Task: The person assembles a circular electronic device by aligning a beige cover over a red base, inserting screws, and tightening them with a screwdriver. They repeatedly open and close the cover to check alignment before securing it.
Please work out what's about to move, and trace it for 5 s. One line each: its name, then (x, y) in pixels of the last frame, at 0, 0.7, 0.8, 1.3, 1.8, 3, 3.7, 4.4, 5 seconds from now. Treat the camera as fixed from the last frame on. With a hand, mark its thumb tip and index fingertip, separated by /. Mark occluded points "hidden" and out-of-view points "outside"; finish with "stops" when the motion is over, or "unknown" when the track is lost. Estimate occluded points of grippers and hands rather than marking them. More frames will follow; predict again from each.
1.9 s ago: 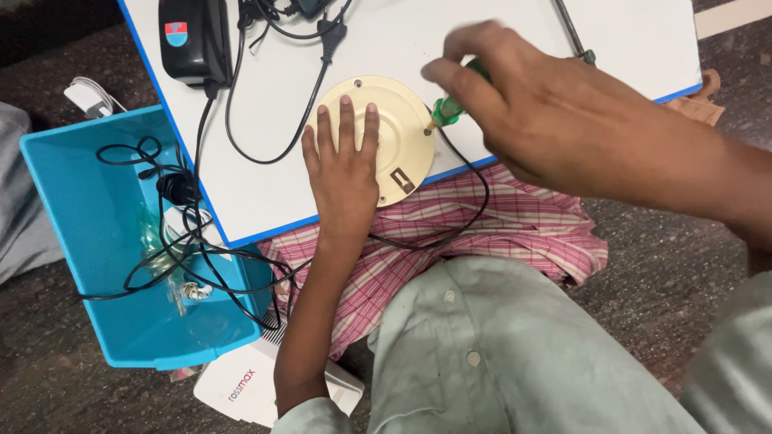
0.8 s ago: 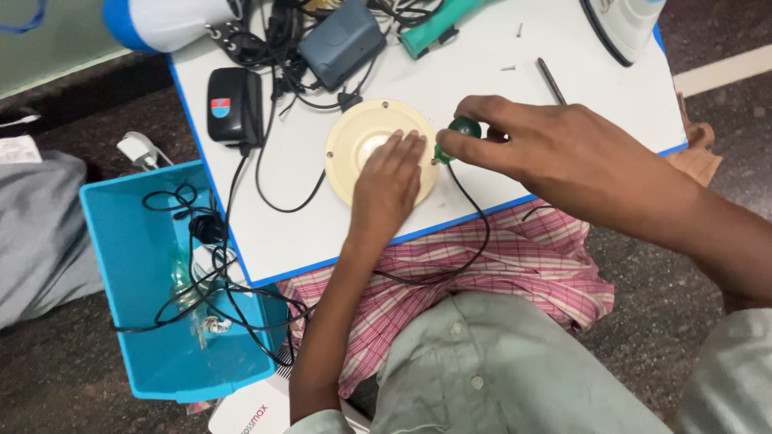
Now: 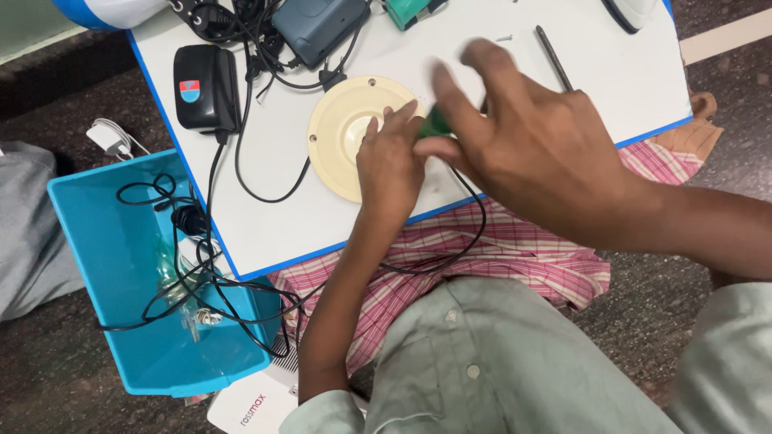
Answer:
bright green screwdriver with yellow shaft: (439, 121) (440, 118) (426, 114) (448, 138) (470, 149) (472, 121) (447, 131) (456, 125) (444, 114)
right hand: (443, 150)/(437, 97) (446, 152)/(449, 83) (472, 137)/(427, 105) (438, 164)/(497, 118) (480, 193)/(423, 147) (510, 141)/(478, 108) (439, 149)/(484, 125) (466, 142)/(497, 105) (537, 119)/(468, 84)

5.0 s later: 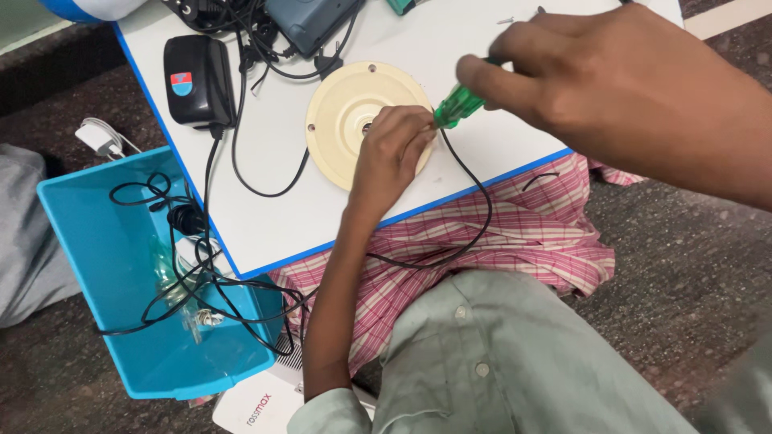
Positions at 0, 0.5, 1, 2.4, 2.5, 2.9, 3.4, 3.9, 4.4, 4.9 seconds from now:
round device with beige cover and red base: (369, 127) (362, 138) (368, 135) (368, 138) (369, 136) (369, 140) (373, 143) (365, 143) (373, 148) (373, 150)
bright green screwdriver with yellow shaft: (460, 104) (458, 109) (452, 133) (453, 110) (434, 125) (459, 116) (465, 122) (453, 123) (516, 145) (531, 137)
left hand: (434, 137)/(431, 118) (423, 144)/(410, 87) (434, 149)/(430, 131) (431, 146)/(429, 119) (430, 142)/(429, 122) (416, 142)/(430, 119) (393, 134)/(417, 93) (442, 153)/(428, 137) (424, 153)/(418, 96) (416, 220)/(365, 123)
right hand: (556, 106)/(486, 72) (486, 131)/(488, 77) (457, 155)/(501, 127) (520, 131)/(477, 100) (467, 146)/(465, 105) (519, 132)/(479, 108) (533, 131)/(485, 105) (453, 132)/(489, 99) (539, 175)/(528, 138) (570, 183)/(557, 136)

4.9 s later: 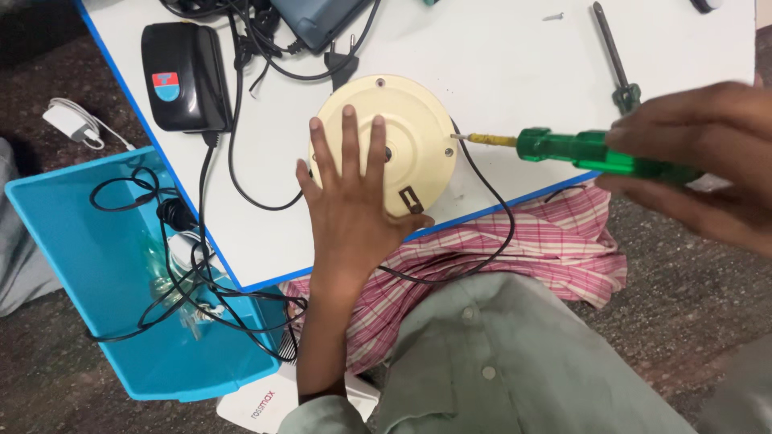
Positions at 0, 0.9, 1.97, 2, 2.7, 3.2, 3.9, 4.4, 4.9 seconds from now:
round device with beige cover and red base: (382, 149) (376, 145) (374, 132) (373, 136) (376, 150) (379, 148) (379, 139) stops
bright green screwdriver with yellow shaft: (573, 148) (504, 184) hidden hidden (476, 149) (496, 151) (527, 158) hidden hidden
left hand: (429, 226)/(373, 119) (443, 202)/(413, 147) (454, 146)/(443, 133) (453, 143)/(442, 131) (452, 157)/(461, 126) (437, 144)/(444, 124) (410, 100)/(420, 72) (428, 143)/(439, 114) (439, 156)/(437, 135)
right hand: (615, 204)/(607, 150) (550, 211)/(518, 176) (521, 166)/(506, 147) (520, 170)/(496, 142) (523, 161)/(498, 134) (559, 164)/(511, 147) (583, 199)/(541, 167) (518, 178)/(516, 175) (472, 175)/(433, 167)

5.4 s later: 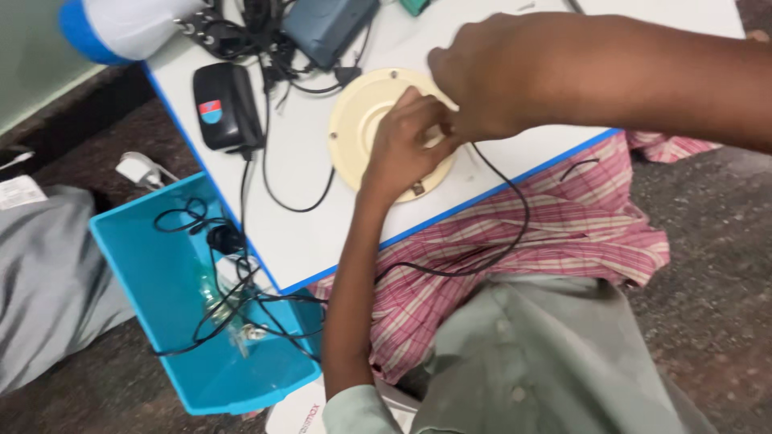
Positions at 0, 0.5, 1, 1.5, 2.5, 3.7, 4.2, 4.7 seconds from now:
bright green screwdriver with yellow shaft: hidden (506, 128) (521, 144) (519, 140) (517, 131) (489, 125) (492, 117) (537, 149)
left hand: (457, 140)/(449, 124) (434, 125)/(447, 86) (424, 123)/(440, 79) (432, 117)/(442, 80) (426, 123)/(433, 76) (405, 121)/(396, 76) (417, 122)/(403, 82) (413, 120)/(396, 81)
right hand: (478, 126)/(489, 93) (505, 126)/(499, 124) (561, 163)/(517, 135) (512, 142)/(487, 131) (515, 118)/(513, 105) (535, 138)/(539, 122) (485, 124)/(498, 99) (532, 128)/(518, 141)

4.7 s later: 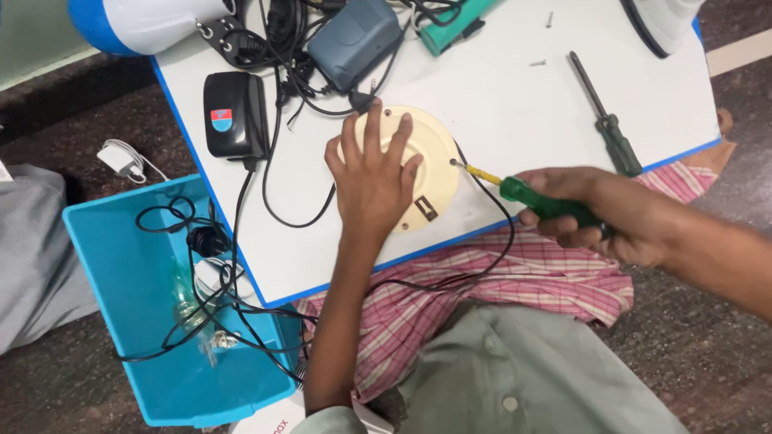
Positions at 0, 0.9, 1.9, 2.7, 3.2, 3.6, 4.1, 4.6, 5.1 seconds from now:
bright green screwdriver with yellow shaft: (533, 199) (495, 176) (492, 166) (480, 171) (492, 161) (504, 147) (527, 153) (521, 151) hidden
left hand: (417, 155)/(405, 116) (416, 158)/(401, 120) (403, 148)/(377, 105) (400, 146)/(364, 110) (398, 146)/(361, 112) (400, 149)/(362, 122) (396, 150)/(357, 121) (395, 149)/(356, 124) (448, 160)/(447, 138)
right hand: (531, 179)/(515, 187) (523, 197)/(490, 164) (534, 158)/(495, 147) (517, 181)/(528, 178) (524, 190)/(510, 157) (530, 156)/(528, 135) (593, 173)/(525, 142) (580, 179)/(526, 145) (489, 180)/(468, 162)

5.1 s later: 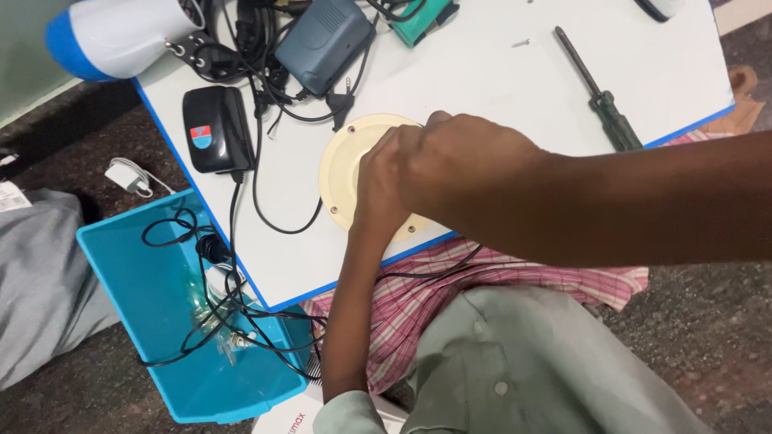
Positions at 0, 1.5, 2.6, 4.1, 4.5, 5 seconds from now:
round device with beige cover and red base: (384, 178) (379, 179) (411, 168) (396, 168) (407, 168) (354, 293)
bright green screwdriver with yellow shaft: hidden (666, 54) (511, 183) (327, 242) (324, 230) (255, 354)
small silver screw: (521, 43) (521, 43) (521, 43) (498, 76) (490, 147) hidden
left hand: (425, 161)/(421, 139) (379, 188)/(341, 155) (375, 218)/(348, 201) (365, 238)/(348, 228) (369, 230)/(347, 235) (323, 329)/(300, 322)
right hand: (458, 184)/(436, 167) (662, 45)/(742, 4) (462, 149)/(450, 125) (506, 81)/(508, 75) (489, 151)/(493, 144) (462, 266)/(455, 259)

